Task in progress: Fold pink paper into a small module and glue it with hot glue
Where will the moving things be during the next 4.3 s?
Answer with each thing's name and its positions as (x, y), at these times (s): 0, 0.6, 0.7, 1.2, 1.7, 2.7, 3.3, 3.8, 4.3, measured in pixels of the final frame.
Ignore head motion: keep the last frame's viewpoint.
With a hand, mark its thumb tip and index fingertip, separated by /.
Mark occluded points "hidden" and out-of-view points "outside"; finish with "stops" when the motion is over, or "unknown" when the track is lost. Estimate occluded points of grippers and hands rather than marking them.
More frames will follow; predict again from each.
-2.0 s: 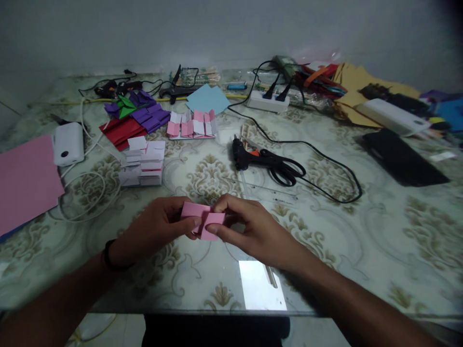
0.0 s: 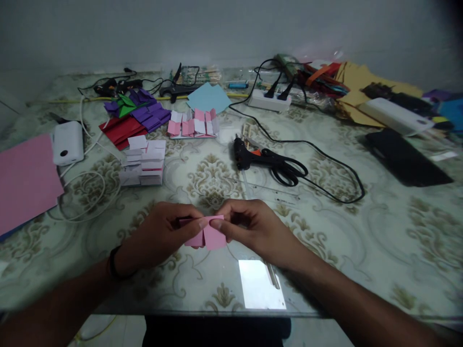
small folded pink paper: (206, 231) (207, 236) (208, 239) (205, 228) (204, 225) (202, 223) (202, 219) (203, 224) (206, 234)
left hand: (206, 220)/(202, 235) (203, 221)/(197, 241) (203, 223)/(195, 244) (201, 216)/(183, 234) (204, 218)/(186, 233) (202, 210)/(188, 232) unknown
right hand: (203, 227)/(217, 232) (206, 224)/(223, 237) (205, 227)/(225, 240) (202, 221)/(225, 234) (202, 218)/(210, 224) (202, 222)/(216, 234) (205, 214)/(218, 228) (210, 214)/(215, 223) (207, 218)/(215, 224)

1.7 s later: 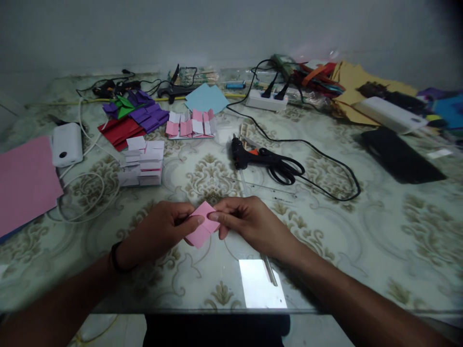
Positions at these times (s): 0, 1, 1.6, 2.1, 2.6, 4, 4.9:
small folded pink paper: (202, 224) (201, 222) (200, 218) (201, 223) (204, 232) (203, 237) (195, 227)
right hand: (200, 217)/(208, 223) (200, 221)/(214, 232) (202, 213)/(216, 227) (207, 213)/(213, 222) (205, 217)/(213, 223) (206, 217)/(210, 225) (214, 210)/(219, 211)

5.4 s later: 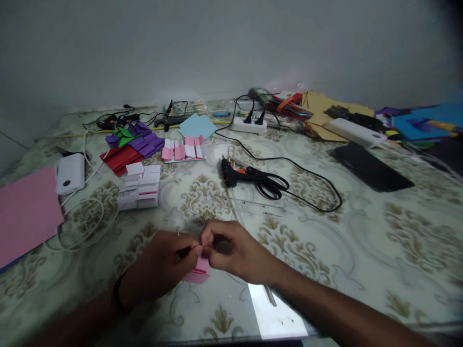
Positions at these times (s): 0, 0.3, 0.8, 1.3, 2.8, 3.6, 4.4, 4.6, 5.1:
small folded pink paper: (198, 267) (190, 254) (199, 253) (202, 259) (198, 228) (193, 232) stops
left hand: (196, 247)/(188, 264) (186, 233)/(183, 250) (195, 239)/(199, 246) (192, 250)/(194, 257) (186, 230)/(197, 216) (191, 229)/(196, 210) (187, 231)/(201, 213) (188, 234)/(202, 209) (188, 232)/(201, 218)
right hand: (206, 257)/(209, 255) (215, 247)/(218, 243) (211, 249)/(213, 249) (207, 254)/(212, 256) (212, 228)/(206, 232) (205, 243)/(194, 244) (202, 245)/(198, 239) (201, 245)/(196, 239) (199, 250)/(196, 244)

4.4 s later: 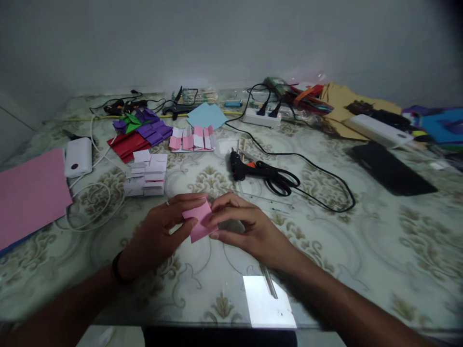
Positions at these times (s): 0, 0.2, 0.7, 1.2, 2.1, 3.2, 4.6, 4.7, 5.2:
small folded pink paper: (200, 220) (202, 218) (200, 221) (208, 214) (204, 212) (206, 220) (202, 228) (202, 227) (200, 234)
left hand: (193, 220)/(209, 203) (194, 223)/(209, 199) (194, 221)/(208, 207) (194, 226)/(205, 211) (196, 220)/(200, 216) (198, 226)/(195, 234) (204, 233)/(208, 234) (203, 231)/(210, 229) (206, 236)/(205, 242)
right hand: (208, 235)/(205, 228) (207, 234)/(203, 228) (205, 239)/(202, 233) (214, 217)/(215, 221) (210, 229)/(203, 225) (211, 221)/(219, 227) (203, 230)/(210, 226) (201, 231)/(213, 235) (203, 235)/(218, 240)

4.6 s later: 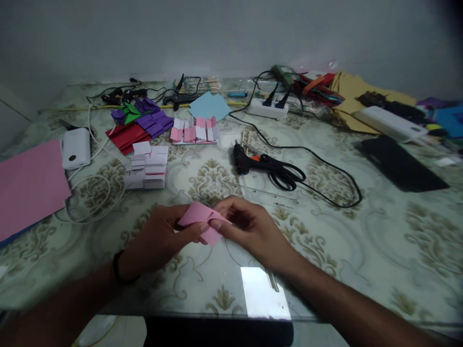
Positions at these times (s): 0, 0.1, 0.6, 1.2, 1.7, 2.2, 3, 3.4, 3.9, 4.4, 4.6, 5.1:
small folded pink paper: (204, 222) (204, 221) (202, 228) (204, 225) (204, 228) (203, 226) (205, 221) (205, 224) (207, 225) (207, 229) stops
left hand: (206, 227)/(210, 229) (205, 225)/(212, 223) (208, 230)/(207, 236) (211, 223)/(209, 235) (212, 224)/(209, 239) (212, 222)/(212, 233) (214, 226)/(211, 224) (212, 228)/(213, 240) (207, 223)/(208, 228) (204, 224)/(199, 241) (204, 225)/(201, 240) (207, 225)/(199, 243)
right hand: (205, 225)/(212, 220) (204, 225)/(215, 229) (206, 230)/(221, 235) (205, 219)/(219, 224) (203, 218)/(215, 219) (204, 215)/(208, 218) (205, 216)/(221, 231) (207, 215)/(218, 228) (205, 217)/(216, 228) (206, 219)/(210, 223) (205, 221)/(212, 226) (205, 220)/(217, 230)

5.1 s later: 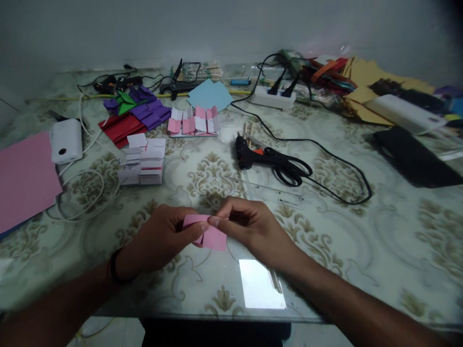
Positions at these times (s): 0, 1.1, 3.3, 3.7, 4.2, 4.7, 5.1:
small folded pink paper: (206, 231) (206, 238) (194, 216) (211, 223) (215, 243) (215, 249) (204, 236)
left hand: (206, 224)/(197, 242) (205, 230)/(186, 244) (192, 207)/(183, 225) (205, 223)/(207, 230) (202, 238)/(212, 253) (205, 246)/(211, 261) (195, 234)/(199, 244)
right hand: (203, 220)/(217, 229) (201, 229)/(216, 232) (218, 214)/(228, 218) (214, 227)/(217, 230) (220, 246)/(216, 256) (218, 255)/(214, 262) (236, 231)/(242, 244)

